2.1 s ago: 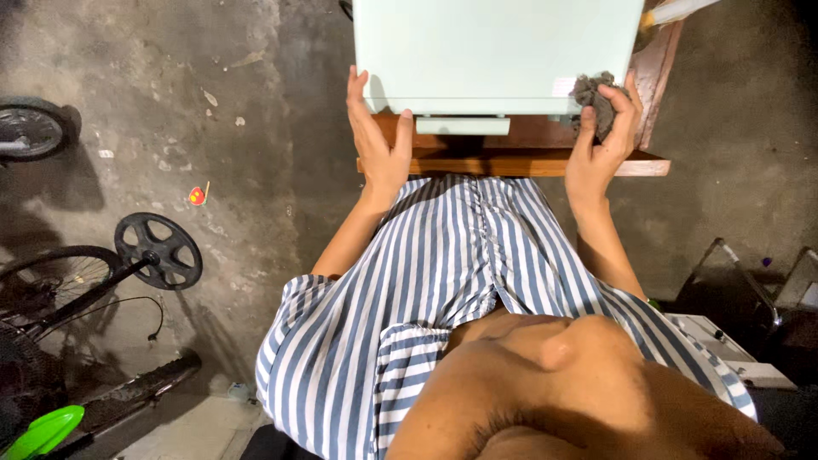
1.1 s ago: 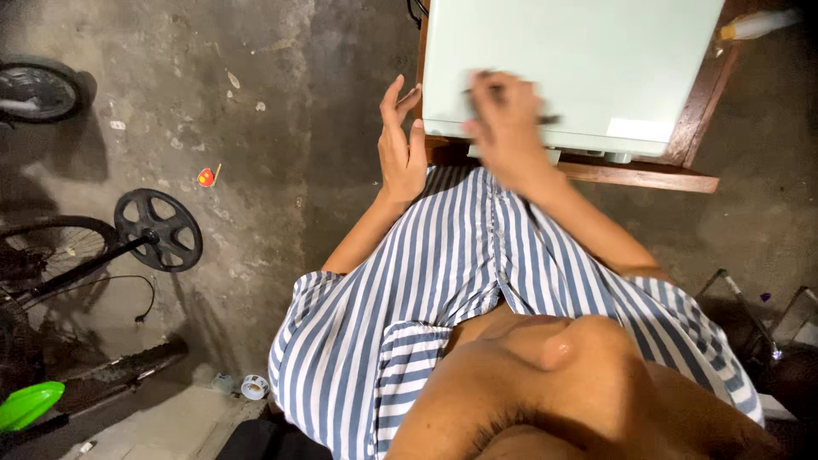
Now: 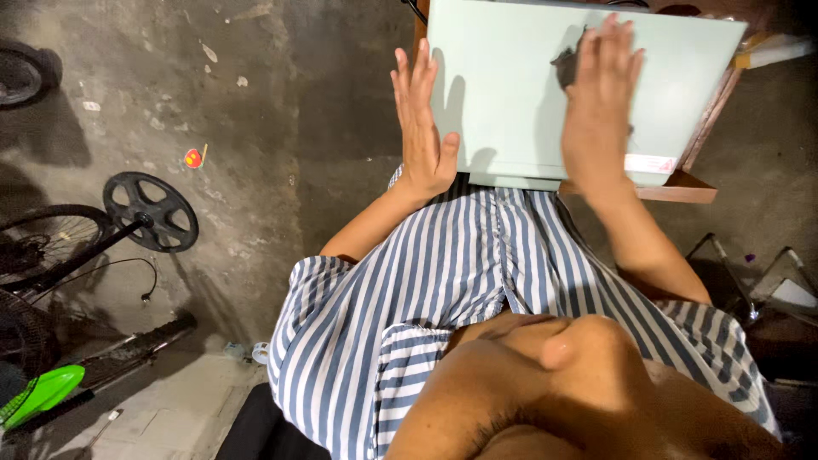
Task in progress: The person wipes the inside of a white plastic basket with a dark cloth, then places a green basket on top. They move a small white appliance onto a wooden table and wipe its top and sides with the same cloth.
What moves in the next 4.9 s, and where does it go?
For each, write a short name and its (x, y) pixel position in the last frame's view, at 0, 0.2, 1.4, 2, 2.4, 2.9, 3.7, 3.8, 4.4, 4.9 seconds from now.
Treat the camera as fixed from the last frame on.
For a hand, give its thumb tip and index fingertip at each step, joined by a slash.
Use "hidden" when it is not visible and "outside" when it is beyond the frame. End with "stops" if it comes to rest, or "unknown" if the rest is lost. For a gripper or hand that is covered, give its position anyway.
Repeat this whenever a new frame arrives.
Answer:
dark gray cloth: (573, 69) (481, 66) (537, 16) (585, 27) (466, 95) (498, 55) (538, 20) (518, 13) (541, 34) (629, 98)
left hand: (454, 130)/(429, 62) (446, 138)/(416, 64) (458, 127)/(421, 49) (466, 132)/(437, 52) (455, 147)/(422, 66) (457, 141)/(423, 63) (464, 128)/(434, 47) (463, 129)/(433, 47) (482, 148)/(456, 65) (507, 186)/(500, 98)
right hand: (569, 86)/(579, 31) (476, 86)/(462, 33) (536, 42)/outside (586, 47)/outside (471, 120)/(447, 102) (540, 41)/outside (564, 51)/outside (530, 63)/(509, 12) (541, 88)/(530, 56) (619, 139)/(617, 95)

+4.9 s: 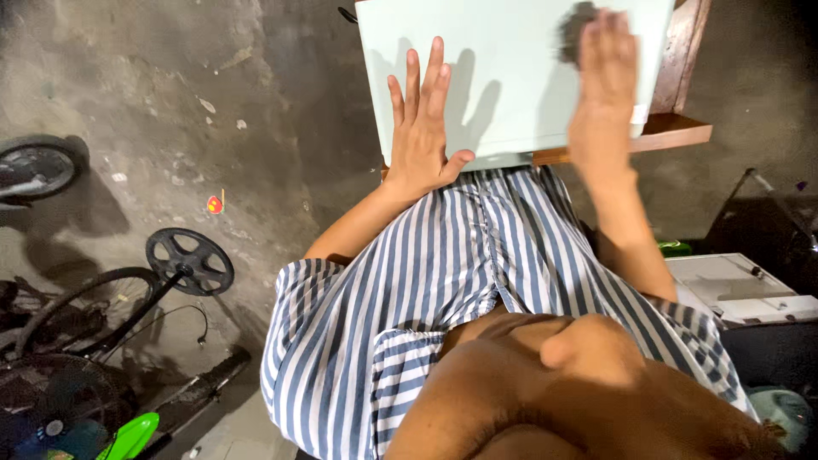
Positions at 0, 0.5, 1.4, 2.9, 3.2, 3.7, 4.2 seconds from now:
dark gray cloth: (578, 36) (602, 75) (489, 76) (560, 54) (541, 13) (565, 3) outside
left hand: (472, 152)/(443, 68) (475, 146)/(442, 60) (507, 130)/(464, 38) (527, 132)/(483, 38) (529, 133)/(486, 40) stops
right hand: (582, 81)/(566, 36) (616, 111)/(596, 67) (525, 110)/(499, 72) (606, 80)/(564, 41) (575, 58)/(543, 18) (594, 42)/(563, 2) (639, 30)/outside

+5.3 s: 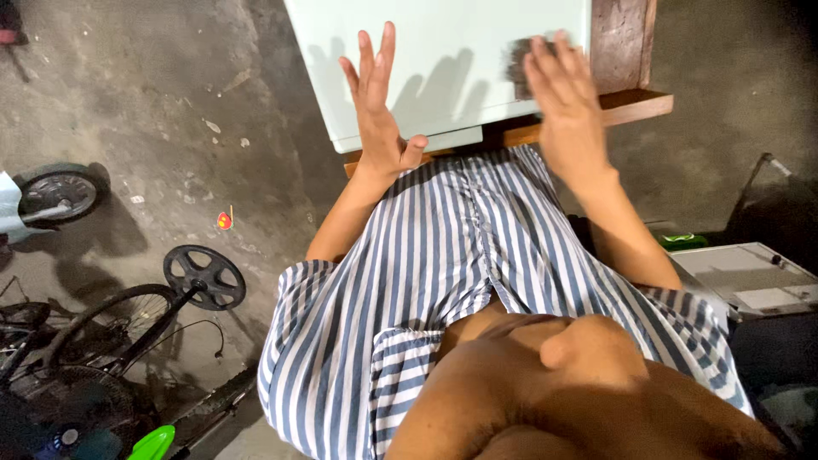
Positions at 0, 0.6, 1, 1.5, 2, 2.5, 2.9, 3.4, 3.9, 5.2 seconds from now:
dark gray cloth: (523, 68) (538, 73) (468, 91) (451, 75) (426, 103) (466, 89) (500, 78) (505, 59) hidden (493, 27)
left hand: (422, 135)/(383, 59) (396, 140)/(357, 80) (397, 141)/(361, 77) (397, 137)/(362, 64) (413, 135)/(390, 57) (409, 144)/(383, 59) (418, 149)/(403, 65) (423, 144)/(402, 61) (455, 127)/(432, 43) (475, 98)/(446, 22)
right hand: (546, 100)/(514, 64) (559, 102)/(532, 61) (513, 110)/(470, 81) (490, 95)/(453, 60) (473, 125)/(428, 96) (450, 88)/(413, 61) (525, 96)/(489, 69) (538, 85)/(503, 59) (456, 129)/(436, 100) (540, 31)/(501, 6)

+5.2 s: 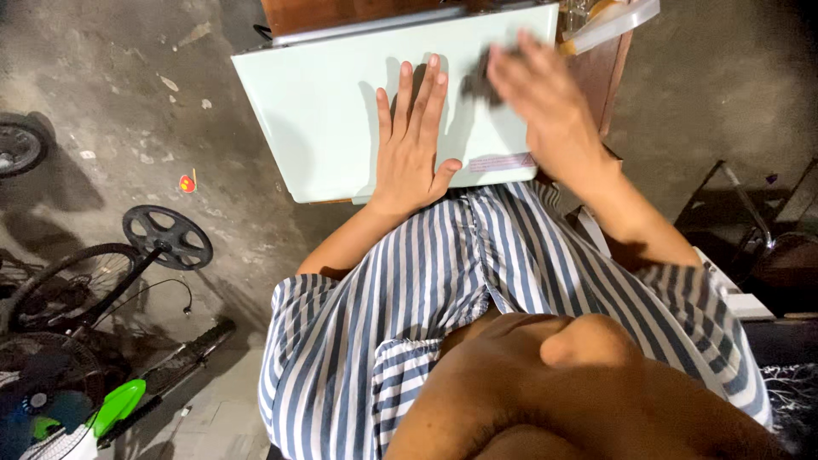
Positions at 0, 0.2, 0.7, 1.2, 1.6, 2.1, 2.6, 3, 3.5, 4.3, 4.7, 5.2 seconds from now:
dark gray cloth: (483, 82) (491, 31) (520, 137) (543, 138) (497, 136) (449, 126) (467, 104) (500, 151) (477, 160) (525, 133) (437, 153) (476, 157)
left hand: (460, 159)/(435, 75) (463, 158)/(436, 74) (466, 171)/(442, 87) (463, 189)/(436, 110) (457, 202)/(426, 120) (453, 205)/(418, 124) (452, 204)/(422, 122) (453, 207)/(426, 131) (452, 209)/(426, 145) (407, 220)/(363, 168) (410, 221)/(368, 164) (410, 231)/(382, 168)
right hand: (529, 90)/(492, 65) (530, 56)/(504, 19) (549, 151)/(521, 130) (562, 145)/(546, 117) (476, 164)/(447, 150) (463, 131)/(442, 106) (492, 104)/(457, 81) (529, 159)/(494, 156) (512, 171)/(485, 173) (546, 147)/(514, 129) (433, 177)/(404, 163) (493, 166)/(462, 149)

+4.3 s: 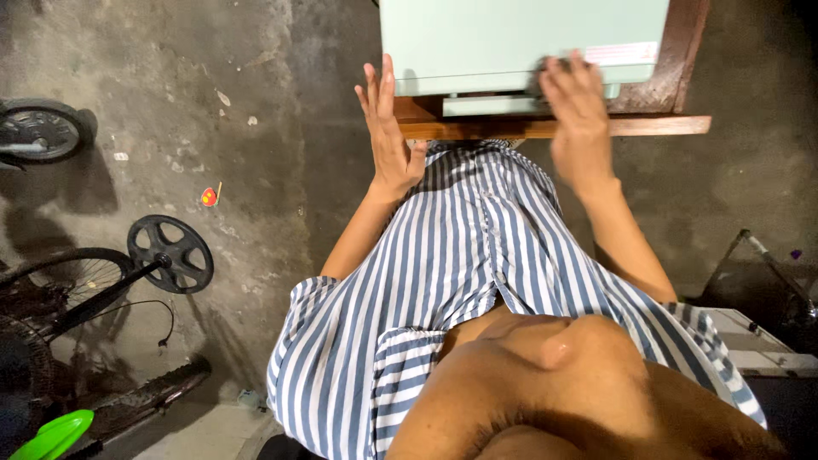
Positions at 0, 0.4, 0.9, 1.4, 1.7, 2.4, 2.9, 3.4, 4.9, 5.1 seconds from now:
pale mint-white toaster oven: (521, 49) (521, 49) (521, 49) (521, 49) (521, 49) (521, 49) (503, 51) (492, 34) (458, 42) (458, 42)
dark gray cloth: (542, 82) (458, 94) (495, 98) (583, 77) (616, 89) (597, 103) hidden hidden (564, 86) (572, 89)
left hand: (423, 139)/(390, 76) (426, 144)/(394, 79) (425, 152)/(408, 80) (501, 152)/(500, 78) (547, 138)/(555, 73) (471, 145)/(450, 82) (463, 128)/(453, 62) (467, 103)/(458, 33) (518, 120)/(530, 48) (518, 121)/(529, 47)
right hand: (561, 102)/(532, 72) (451, 122)/(425, 100) (509, 111)/(482, 87) (599, 104)/(582, 67) (626, 114)/(614, 78) (602, 95)/(611, 61) (592, 101)/(593, 65) (594, 76)/(621, 39) (572, 90)/(580, 74) (578, 90)/(588, 76)

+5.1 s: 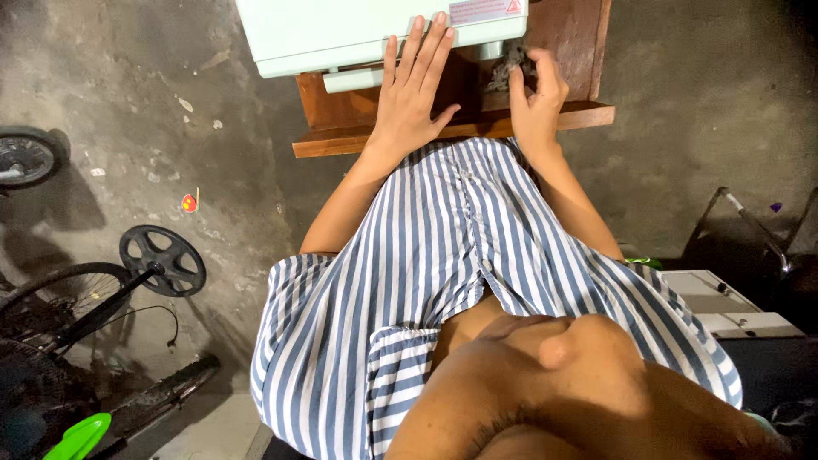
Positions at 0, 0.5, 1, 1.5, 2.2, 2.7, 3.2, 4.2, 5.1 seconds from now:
dark gray cloth: (510, 69) (492, 71) (501, 75) (496, 71) (496, 67) (508, 67) (487, 76) (500, 66) (517, 61)
left hand: (457, 109)/(449, 32) (456, 108)/(449, 33) (456, 111)/(448, 35) (456, 111)/(449, 37) (452, 109)/(446, 35) (454, 108)/(447, 33) (456, 102)/(445, 27) (460, 103)/(452, 28) (424, 86)/(385, 38)
right hand: (516, 70)/(524, 54) (494, 69)/(496, 50) (502, 71)/(508, 57) (493, 88)/(490, 74) (501, 62)/(511, 54) (510, 66)/(520, 53) (494, 80)/(494, 47) (514, 64)/(521, 46) (547, 55)/(538, 31)

